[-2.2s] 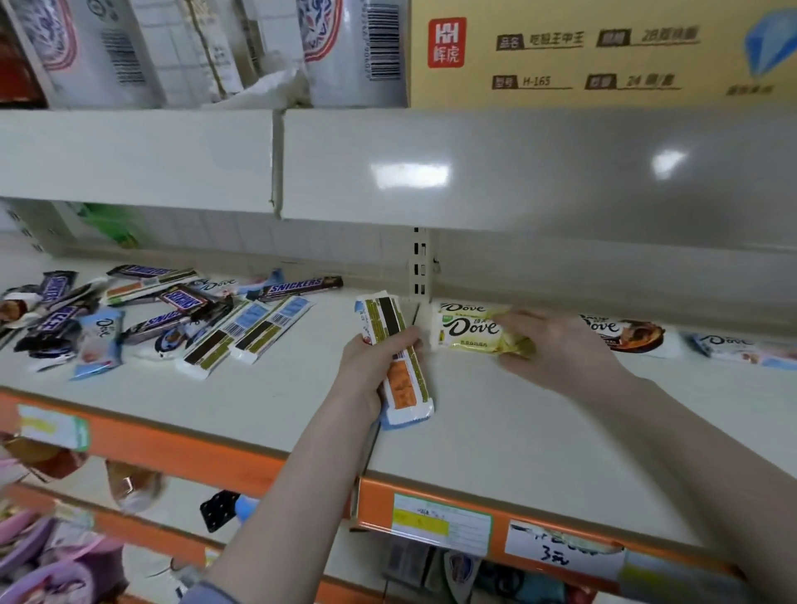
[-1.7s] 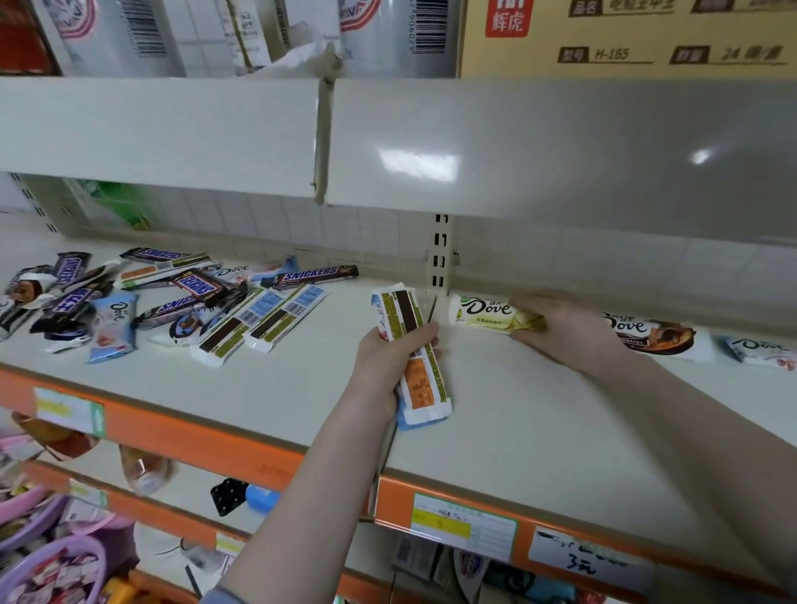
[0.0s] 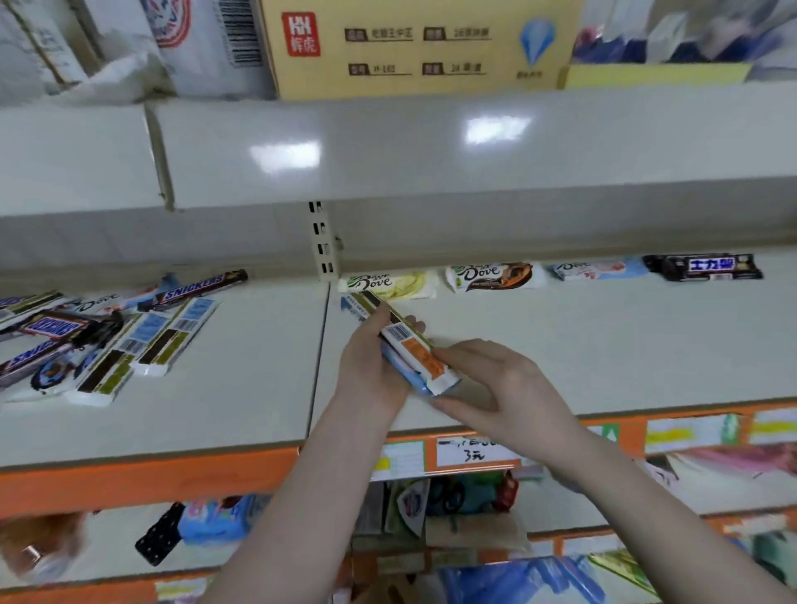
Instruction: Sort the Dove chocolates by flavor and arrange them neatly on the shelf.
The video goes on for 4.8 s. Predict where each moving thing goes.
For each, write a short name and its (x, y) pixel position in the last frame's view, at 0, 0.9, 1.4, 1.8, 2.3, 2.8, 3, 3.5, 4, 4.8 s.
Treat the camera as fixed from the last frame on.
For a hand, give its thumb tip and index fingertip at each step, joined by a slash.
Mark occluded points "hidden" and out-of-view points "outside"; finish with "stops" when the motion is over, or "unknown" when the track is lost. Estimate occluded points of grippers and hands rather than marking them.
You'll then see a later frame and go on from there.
white and brown Dove bar: (403, 341) (564, 297) (545, 324) (552, 324) (548, 298) (537, 310) (523, 294) (501, 284) (498, 281) (530, 277)
light blue and pink Dove bar: (396, 359) (553, 329) (530, 322) (537, 321) (516, 324) (510, 331) (499, 328) (488, 331) (490, 332) (540, 312)
left hand: (380, 309)/(397, 300) (533, 291)/(536, 290) (536, 294)/(523, 293) (545, 301)/(538, 294) (522, 298)/(509, 292) (512, 301)/(505, 300) (476, 296)/(489, 300) (468, 306)/(472, 308) (473, 307)/(474, 308) (531, 289)/(530, 280)
right hand: (431, 399)/(429, 354) (619, 312)/(619, 323) (558, 268)/(550, 260) (551, 270)/(556, 272) (589, 285)/(580, 265) (560, 325)/(541, 294) (548, 309)/(534, 281) (525, 294)/(513, 271) (523, 291)/(513, 272) (573, 310)/(564, 303)

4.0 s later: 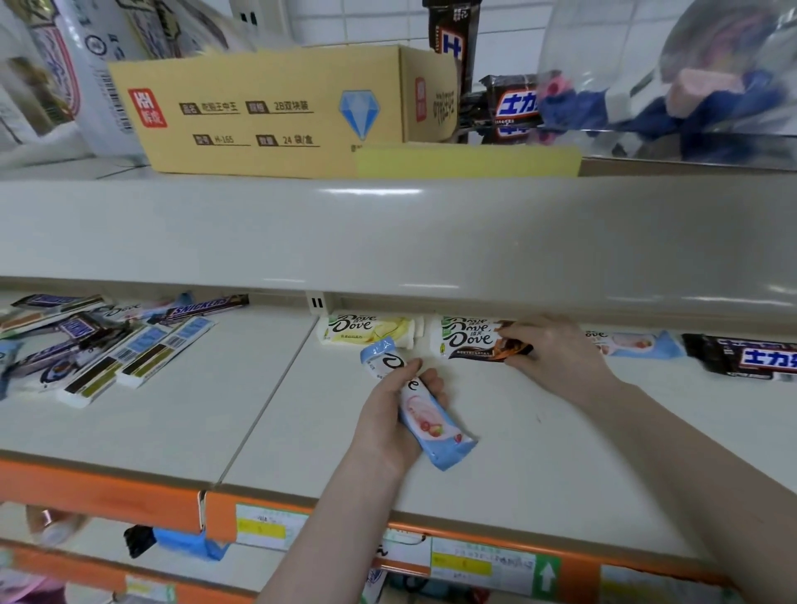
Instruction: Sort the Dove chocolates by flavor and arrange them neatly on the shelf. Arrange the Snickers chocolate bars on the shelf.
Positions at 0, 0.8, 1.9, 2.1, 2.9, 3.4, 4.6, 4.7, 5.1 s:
light blue and pink Dove bar: (418, 406) (484, 388) (651, 376) (635, 354) (629, 352) stops
left hand: (431, 369)/(426, 372) (494, 360)/(502, 349) (648, 389)/(637, 357) (630, 364)/(609, 337) (602, 363)/(582, 338) (433, 464)/(403, 420) (163, 357)/(117, 333) (169, 357)/(121, 332) (124, 357)/(126, 332)
right hand: (510, 356)/(503, 333) (538, 394)/(527, 384) (711, 409)/(698, 364) (685, 386)/(674, 351) (688, 362)/(672, 338) (557, 467)/(550, 428) (208, 315)/(215, 301) (205, 309)/(211, 302) (194, 303)/(204, 312)

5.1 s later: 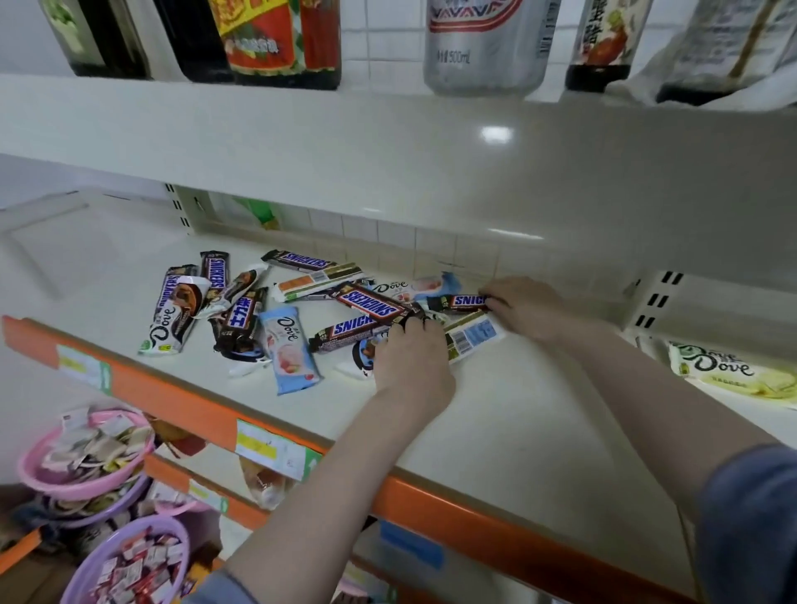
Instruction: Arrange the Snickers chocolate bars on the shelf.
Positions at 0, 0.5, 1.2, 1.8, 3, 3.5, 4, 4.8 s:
Snickers bar: (463, 301) (521, 337) (608, 425) outside hidden outside outside outside
white, blue and brown Dove bar: (468, 336) (477, 354) (479, 372) (586, 495) outside outside outside outside
white, blue and brown Dove bar: hidden hidden (456, 393) (568, 541) outside outside outside outside
left hand: (438, 354)/(430, 321) (474, 373)/(436, 335) (481, 398)/(482, 383) (656, 522)/(649, 502) outside outside outside outside
right hand: (484, 295)/(482, 306) (521, 342)/(530, 331) (622, 428)/(612, 413) outside outside outside outside outside

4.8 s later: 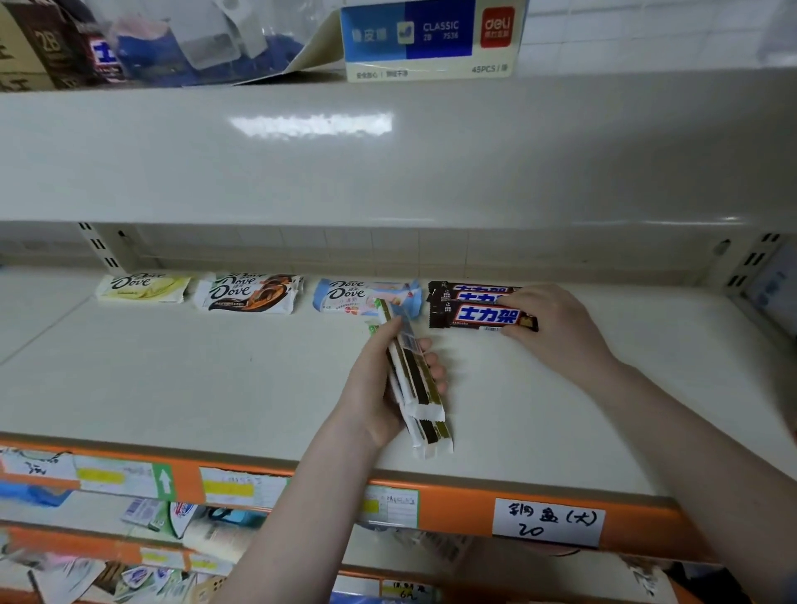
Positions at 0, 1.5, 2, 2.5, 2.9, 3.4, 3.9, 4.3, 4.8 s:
Snickers bar: (483, 316) hidden (533, 323) stops
white, blue and brown Dove bar: (412, 364) (549, 370) (564, 365) (579, 365) (589, 336) (608, 303) (610, 302) (609, 302) (672, 317)
white, blue and brown Dove bar: (413, 405) (461, 381) (457, 381) (480, 389) (491, 395) (484, 396) (481, 394) (482, 397) (480, 372)
left hand: (410, 316)/(435, 344) (515, 375)/(514, 357) (499, 337)/(492, 335) (519, 360)/(510, 350) (531, 354)/(520, 347) (516, 355)/(510, 354) (513, 353)/(507, 350) (511, 352)/(508, 349) (450, 311)/(485, 327)
right hand: (505, 327)/(500, 299) (545, 326)/(546, 305) (555, 359)/(552, 339) (557, 384)/(548, 335) (604, 342)/(586, 314) (630, 309)/(629, 300) (635, 307)/(629, 304) (633, 307)/(626, 307) (572, 360)/(561, 336)

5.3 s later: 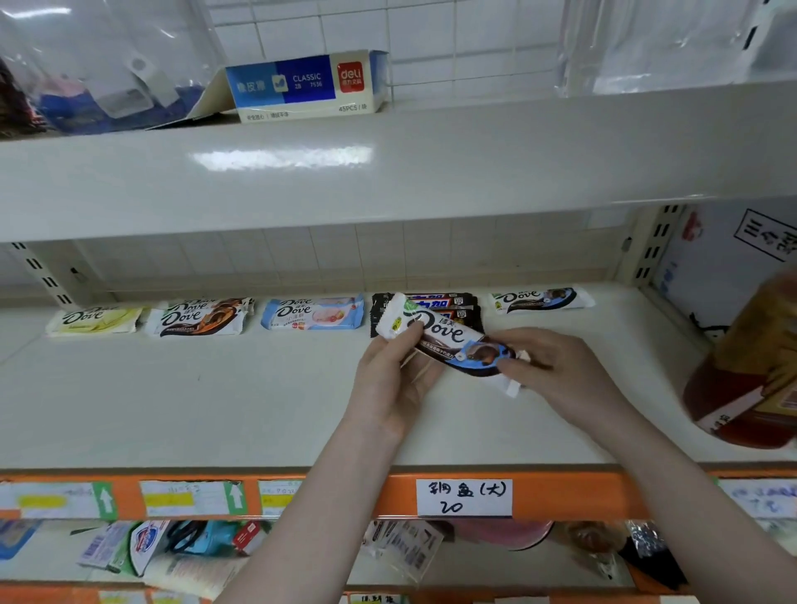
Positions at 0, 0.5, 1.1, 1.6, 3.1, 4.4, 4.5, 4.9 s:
white, blue and brown Dove bar: (450, 345) (488, 358) (531, 308) (524, 305) hidden hidden hidden hidden
left hand: (428, 330)/(428, 325) (466, 358)/(458, 348) (464, 384)/(445, 367) (465, 384)/(446, 370) outside outside outside outside
right hand: (496, 360)/(483, 340) (510, 373)/(492, 334) (563, 315)/(565, 309) (557, 314)/(544, 300) outside outside outside outside

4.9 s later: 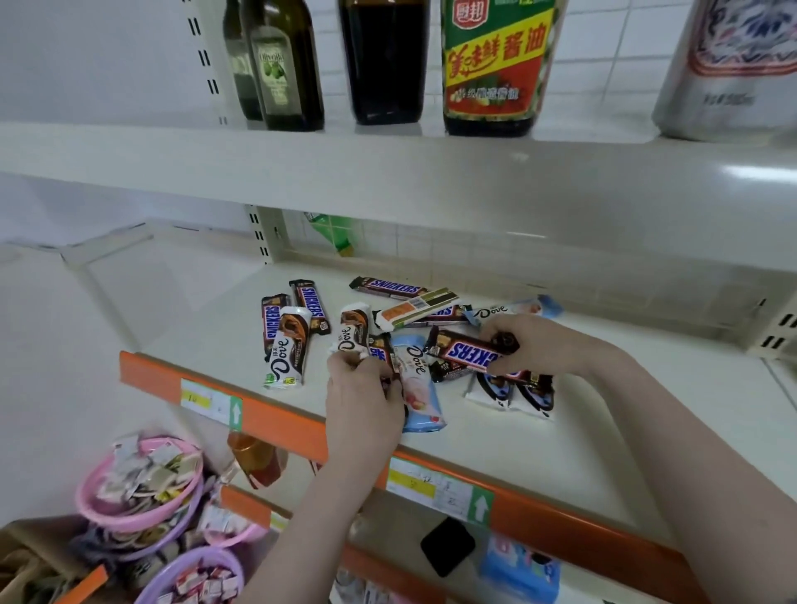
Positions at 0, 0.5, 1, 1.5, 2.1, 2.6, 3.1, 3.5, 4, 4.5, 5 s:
Snickers bar: (474, 352) (500, 371) (547, 385) (556, 386) (594, 393) (713, 533) outside hidden hidden hidden outside
Snickers bar: (467, 369) (525, 409) (557, 422) (565, 420) (586, 420) (665, 536) outside hidden hidden outside outside
Snickers bar: (380, 355) (391, 349) (443, 359) (460, 385) (468, 390) (617, 558) outside hidden hidden outside outside
light blue and pink Dove bar: (417, 381) (437, 373) (468, 352) (460, 347) (448, 340) (554, 469) outside hidden outside outside outside
left hand: (395, 377)/(387, 364) (459, 366)/(392, 360) (472, 374)/(422, 357) (485, 380)/(457, 378) (488, 383)/(482, 366) (654, 500)/(688, 517) outside unknown
right hand: (487, 372)/(483, 351) (501, 397)/(514, 377) (537, 402)/(557, 389) (547, 404)/(561, 384) (593, 399)/(588, 391) (709, 534)/(707, 512) outside unknown

